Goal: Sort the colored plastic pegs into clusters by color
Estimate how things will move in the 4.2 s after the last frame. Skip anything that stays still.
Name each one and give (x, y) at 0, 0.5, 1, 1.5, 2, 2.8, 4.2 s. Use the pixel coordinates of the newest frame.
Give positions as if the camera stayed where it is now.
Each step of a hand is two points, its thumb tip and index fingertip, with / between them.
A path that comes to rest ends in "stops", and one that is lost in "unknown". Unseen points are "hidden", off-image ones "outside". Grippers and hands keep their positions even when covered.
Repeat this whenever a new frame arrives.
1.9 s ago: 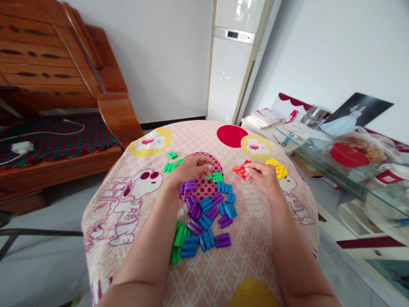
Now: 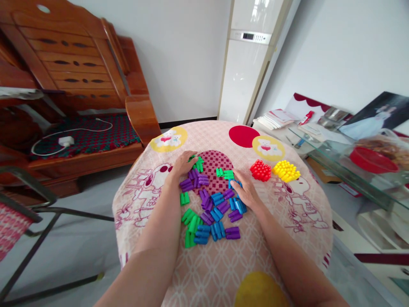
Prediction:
blue plastic peg: hidden hidden hidden hidden hidden (237, 215) (289, 188)
left hand: (197, 159)/(199, 154) (208, 175)/(214, 172) (181, 186)/(184, 179) (183, 186)/(186, 180) (184, 185)/(186, 180) (184, 188)/(186, 182) (205, 238)/(205, 230)
right hand: (231, 182)/(229, 172) (231, 190)/(221, 184) (247, 204)/(241, 200) (246, 203)/(239, 203) (245, 203)/(238, 202) (274, 204)/(273, 209) (295, 190)/(285, 181)

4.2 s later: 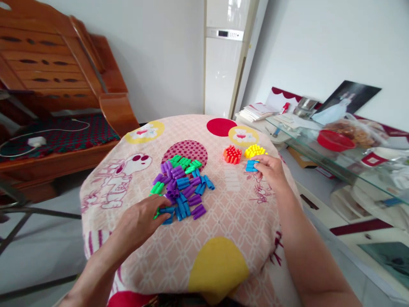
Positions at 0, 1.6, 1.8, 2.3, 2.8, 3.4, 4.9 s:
blue plastic peg: (252, 165) (266, 174) (266, 174) (266, 174) (266, 174) (266, 174) hidden
blue plastic peg: (167, 214) (263, 174) (263, 176) (263, 176) (263, 176) (263, 176) hidden
blue plastic peg: (208, 182) (208, 182) (208, 182) (208, 182) (208, 182) (223, 175) (261, 173)
left hand: (170, 215)/(171, 209) (260, 178)/(263, 167) (252, 169)/(255, 162) (176, 165)/(178, 161) (208, 179)/(208, 174) (223, 177)/(226, 173) (251, 171)/(254, 165)
right hand: (255, 166)/(250, 160) (268, 166)/(264, 173) (269, 163)/(267, 171) (269, 164)/(267, 171) (270, 163)/(269, 169) (225, 185)/(227, 191) (268, 161)/(265, 167)

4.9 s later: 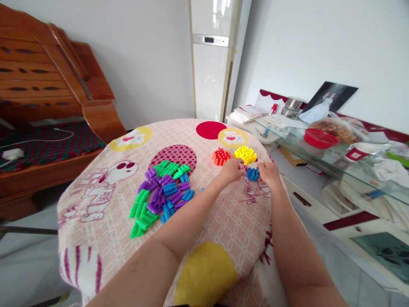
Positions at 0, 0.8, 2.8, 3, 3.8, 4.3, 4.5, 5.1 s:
blue plastic peg: (203, 189) (237, 180) (233, 176) hidden hidden hidden hidden hidden
blue plastic peg: hidden hidden hidden (179, 197) (227, 177) (250, 176) stops
blue plastic peg: (170, 189) (170, 189) (170, 189) (170, 189) (170, 189) (170, 189) (170, 189) (200, 182)
left hand: (241, 172)/(243, 166) (234, 181)/(237, 179) (200, 235)/(208, 220) (182, 157)/(178, 165) (227, 185)/(230, 178) (247, 182)/(250, 175) (248, 182)/(250, 173) (180, 186)/(184, 181)

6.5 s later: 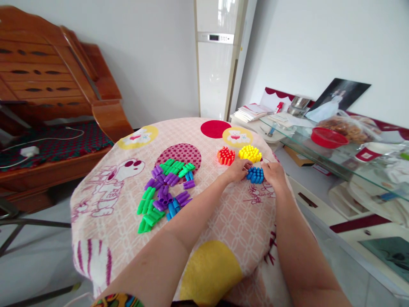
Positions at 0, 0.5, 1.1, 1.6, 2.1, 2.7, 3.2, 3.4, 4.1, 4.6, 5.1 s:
blue plastic peg: (189, 177) (193, 174) (197, 170) (244, 175) (249, 175) (248, 176) hidden hidden hidden hidden hidden
blue plastic peg: (171, 218) (171, 218) (171, 218) (171, 218) (171, 218) (171, 218) (187, 214) (189, 215) (246, 185) (252, 184) (253, 184)
left hand: (245, 174)/(252, 166) (197, 171)/(201, 172) (198, 172)/(199, 172) (240, 177)/(244, 177) (245, 178)/(248, 174) (184, 197)/(185, 198) (187, 215)/(195, 202) (188, 218)/(198, 209) (243, 190)/(251, 183) (251, 188)/(255, 183) (258, 183)/(263, 183)

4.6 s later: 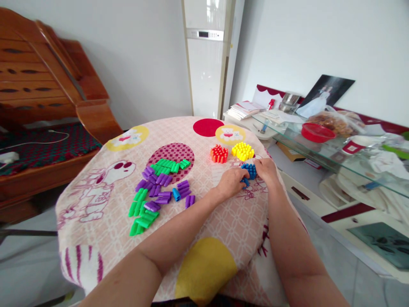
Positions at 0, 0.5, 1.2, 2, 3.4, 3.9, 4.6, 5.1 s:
blue plastic peg: (176, 194) (176, 194) (198, 188) (225, 181) (243, 174) (241, 175) hidden hidden
left hand: (244, 184)/(248, 180) (251, 179)/(256, 179) (186, 188)/(190, 187) (228, 177)/(228, 178) (241, 173)/(240, 176) (236, 177)/(236, 174) (157, 170)/(161, 165) (191, 187)/(195, 184)
right hand: (255, 159)/(254, 166) (255, 159)/(255, 166) (255, 160)/(255, 166) (255, 159)/(254, 166) (255, 160)/(255, 165) (260, 156)/(260, 163) (210, 186)/(214, 193) (211, 186)/(213, 193)

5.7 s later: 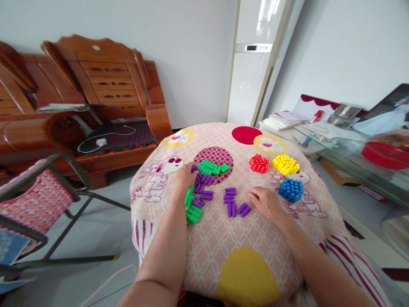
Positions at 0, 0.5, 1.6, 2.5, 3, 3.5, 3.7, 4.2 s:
purple plastic peg: (194, 169) hidden (202, 171) (244, 187) (249, 185) (264, 180) stops
purple plastic peg: hidden (208, 174) (208, 174) (208, 174) (208, 174) (209, 172) (209, 173) (237, 178)
left hand: (195, 171)/(196, 164) (205, 165)/(206, 162) (203, 169)/(203, 165) (243, 185)/(240, 185) (242, 186)/(241, 190) (211, 173)/(209, 165) (211, 175)/(209, 169) (234, 185)/(236, 173)
right hand: (250, 194)/(250, 200) (250, 194)/(250, 200) (250, 194)/(251, 201) (245, 194)/(247, 198) (250, 187)/(248, 187) (265, 182)/(264, 180) (264, 182)/(264, 179) (256, 183)/(251, 183)

